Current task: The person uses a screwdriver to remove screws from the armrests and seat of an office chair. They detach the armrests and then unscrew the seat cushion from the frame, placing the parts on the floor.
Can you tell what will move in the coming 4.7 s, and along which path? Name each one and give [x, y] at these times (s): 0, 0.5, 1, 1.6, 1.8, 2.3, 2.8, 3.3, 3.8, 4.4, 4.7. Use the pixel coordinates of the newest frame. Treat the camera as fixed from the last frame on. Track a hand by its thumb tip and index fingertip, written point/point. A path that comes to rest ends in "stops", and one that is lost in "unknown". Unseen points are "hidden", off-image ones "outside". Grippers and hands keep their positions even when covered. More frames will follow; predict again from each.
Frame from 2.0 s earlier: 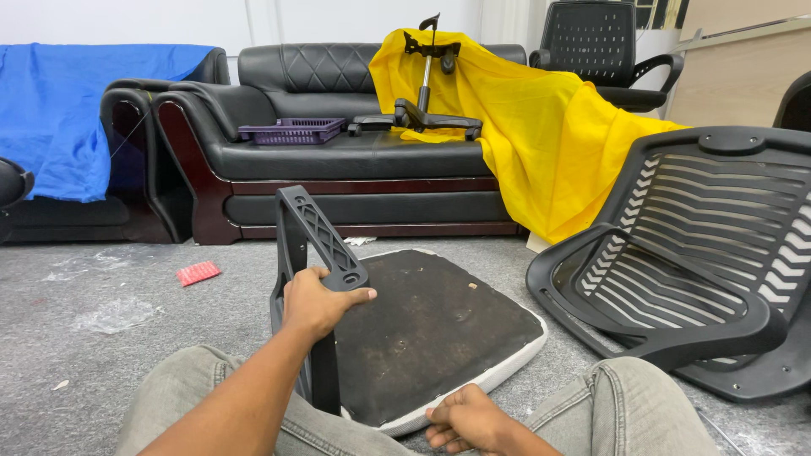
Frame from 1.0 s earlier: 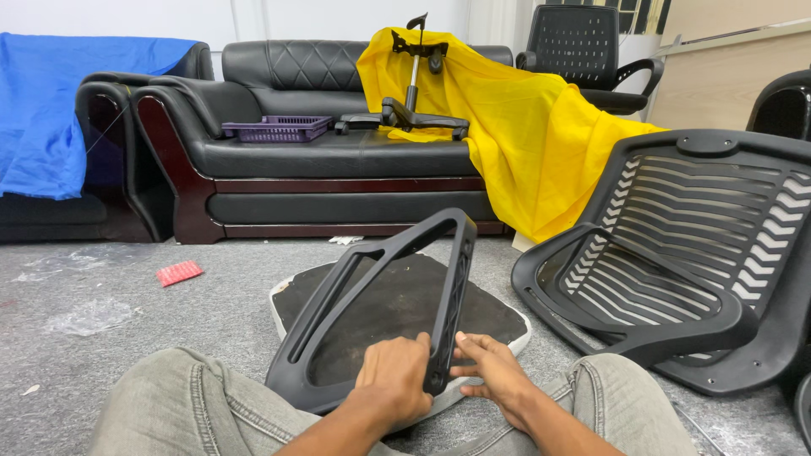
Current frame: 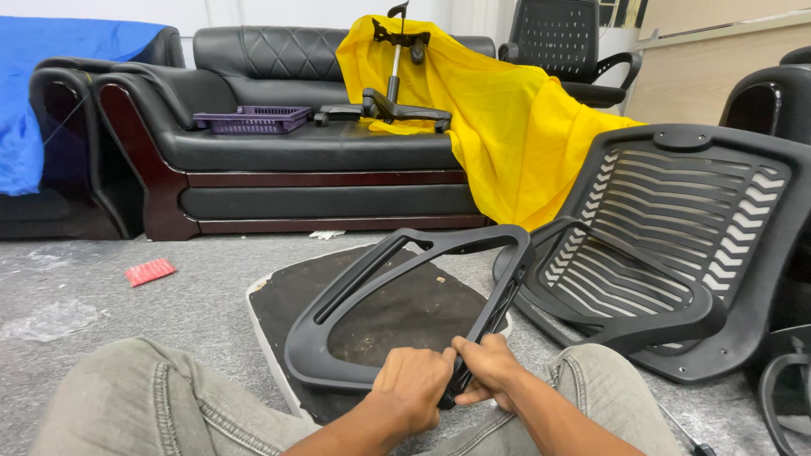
black plastic armrest: [412, 308] [469, 263] [494, 226] [533, 218] [529, 218] [509, 216] [514, 210] stops
black and grey seat cushion: [378, 323] [378, 323] [378, 323] [378, 323] [378, 323] [378, 323] [378, 323] [383, 257] [377, 279] stops
left hand: [427, 405]/[437, 367] [461, 349]/[441, 309] [442, 282]/[418, 281] [462, 293]/[446, 283] [461, 295]/[447, 286] [458, 300]/[446, 291] [440, 303]/[425, 295] [345, 319]/[315, 307] [315, 319]/[269, 325] [312, 322]/[270, 318] [310, 321]/[262, 316]
right hand: [455, 341]/[457, 362] [494, 318]/[504, 327] [506, 287]/[525, 302] [520, 283]/[566, 298] [521, 279]/[560, 290] [524, 280]/[538, 283] [502, 296]/[502, 300] [476, 314]/[489, 307] [477, 323]/[485, 308] [480, 333]/[493, 317] [477, 334]/[489, 318]

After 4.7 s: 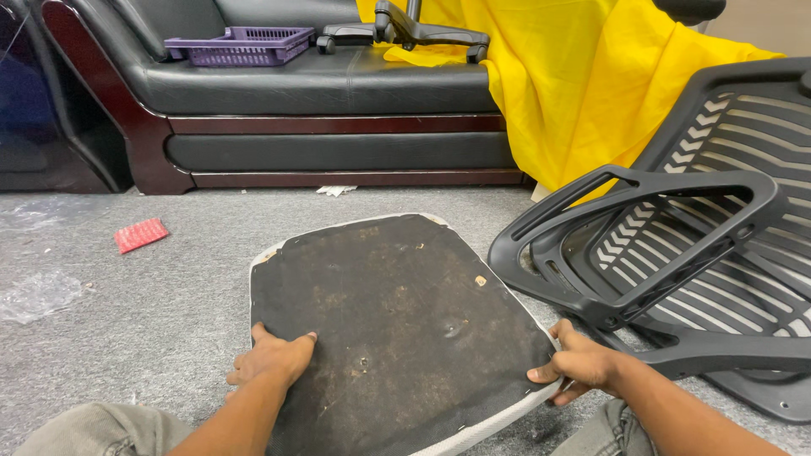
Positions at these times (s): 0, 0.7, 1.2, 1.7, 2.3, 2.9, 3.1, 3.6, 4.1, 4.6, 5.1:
black and grey seat cushion: [393, 334] [400, 331] [400, 327] [396, 332] [390, 338] [390, 331] [390, 333] [395, 335] [398, 338] [405, 340] [409, 345]
left hand: [312, 338]/[254, 328] [332, 356]/[242, 374] [311, 316]/[290, 335] [305, 320]/[272, 339] [304, 362]/[236, 406] [303, 321]/[244, 297] [299, 324]/[238, 293] [301, 335]/[219, 319] [313, 358]/[212, 355] [297, 344]/[235, 342] [294, 366]/[250, 369]
right hand: [531, 375]/[545, 345] [545, 333]/[562, 313] [509, 351]/[558, 363] [490, 369]/[559, 377] [508, 346]/[520, 351] [486, 363]/[541, 355] [487, 363]/[533, 354] [500, 339]/[520, 332] [501, 320]/[532, 320] [520, 340]/[534, 338] [521, 338]/[541, 332]

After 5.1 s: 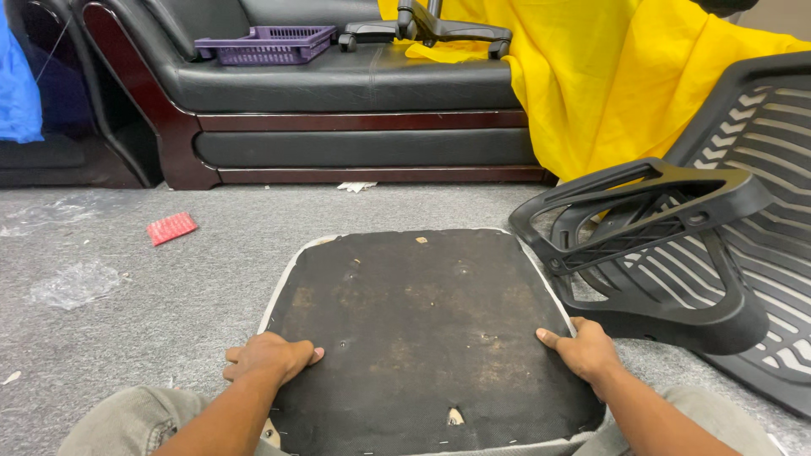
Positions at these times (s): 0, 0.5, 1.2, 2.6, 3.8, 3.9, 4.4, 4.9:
black and grey seat cushion: [428, 339] [423, 332] [427, 323] stops
left hand: [316, 358]/[275, 360] [367, 346]/[330, 322] [518, 326]/[484, 291] outside outside outside outside [740, 349]/[735, 333]
right hand: [540, 334]/[560, 329] [563, 344]/[582, 318] [649, 327]/[660, 316] outside outside outside outside outside

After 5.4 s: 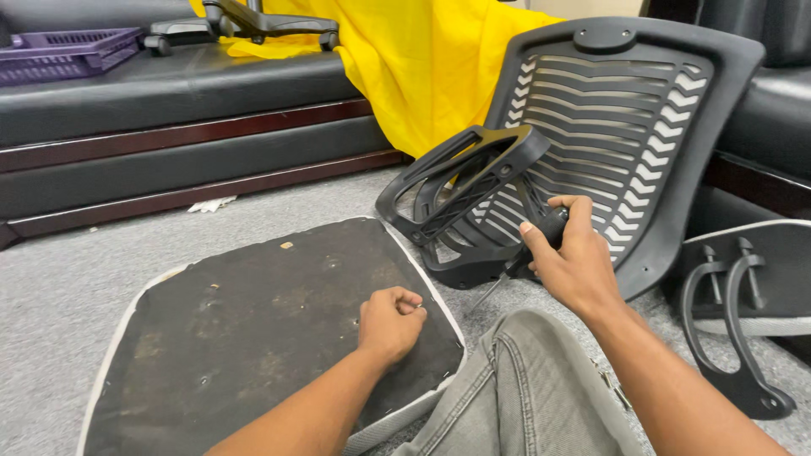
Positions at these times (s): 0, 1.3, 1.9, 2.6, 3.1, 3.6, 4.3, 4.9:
black-handled screwdriver: [522, 256] [326, 292] [285, 302] [254, 300] [213, 297] [188, 303] [169, 312] [151, 313]
small metal screw: [418, 308] [270, 358] [218, 358] [207, 370] [211, 370] [205, 373] [207, 367] [206, 365]
left hand: [419, 311]/[416, 303] [271, 363]/[268, 359] [219, 366]/[217, 357] [202, 378]/[205, 365] [202, 381]/[204, 371] [212, 380]/[201, 374] [213, 374]/[205, 369] [212, 371]/[205, 367]
right hand: [525, 227]/[555, 206] [319, 268]/[342, 233] [278, 286]/[290, 248] [250, 282]/[264, 243] [203, 279]/[223, 242] [170, 287]/[188, 247] [137, 312]/[175, 266] [113, 323]/[146, 268]

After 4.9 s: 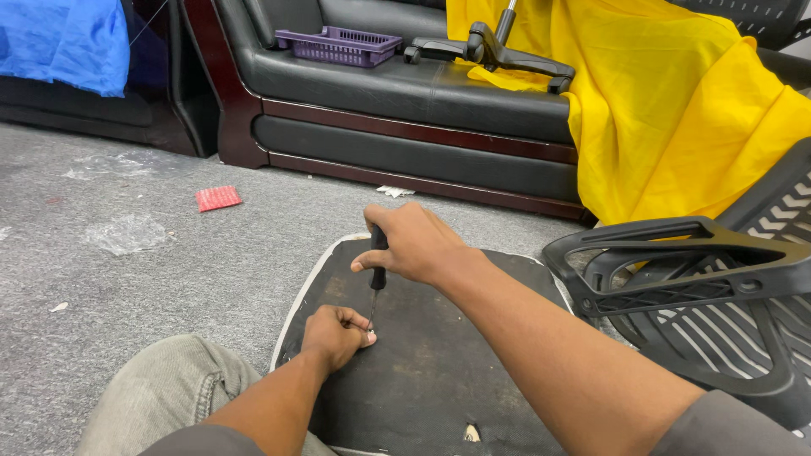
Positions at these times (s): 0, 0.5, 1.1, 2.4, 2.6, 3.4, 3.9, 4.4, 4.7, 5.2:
black-handled screwdriver: [378, 276] [381, 276] [387, 274] [391, 277] [395, 283] [410, 272] [403, 271] [396, 275] stops
right hand: [352, 273]/[381, 239] [359, 265]/[384, 236] [381, 256]/[397, 238] [385, 260]/[404, 253] [380, 264]/[412, 262] [411, 241]/[428, 247] [401, 242]/[417, 245] [396, 253]/[407, 253] [391, 254]/[404, 254] [394, 251]/[403, 244]

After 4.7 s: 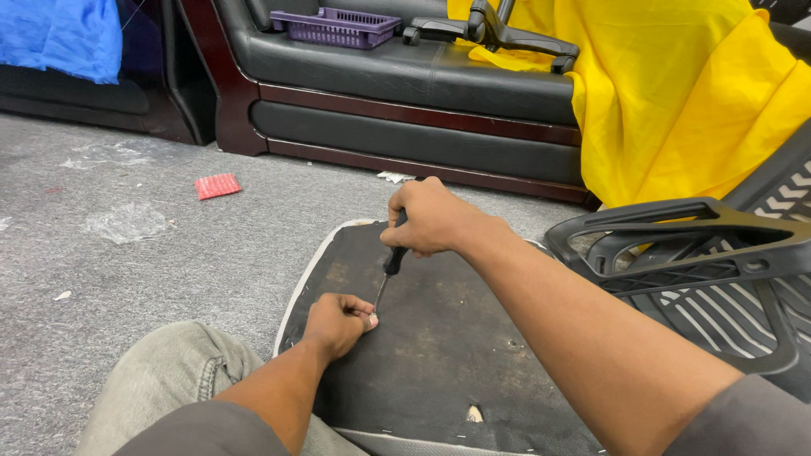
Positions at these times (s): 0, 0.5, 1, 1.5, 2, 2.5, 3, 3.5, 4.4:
black-handled screwdriver: [393, 261] [390, 261] [388, 263] [390, 261] [390, 261] [389, 263] [378, 266] [374, 262] [380, 267]
right hand: [389, 238]/[403, 238] [393, 236]/[402, 228] [376, 231]/[397, 231] [386, 229]/[400, 230] [391, 240]/[401, 238] [389, 243]/[393, 224] [377, 246]/[385, 231] [367, 239]/[379, 231] [381, 248]/[388, 239]

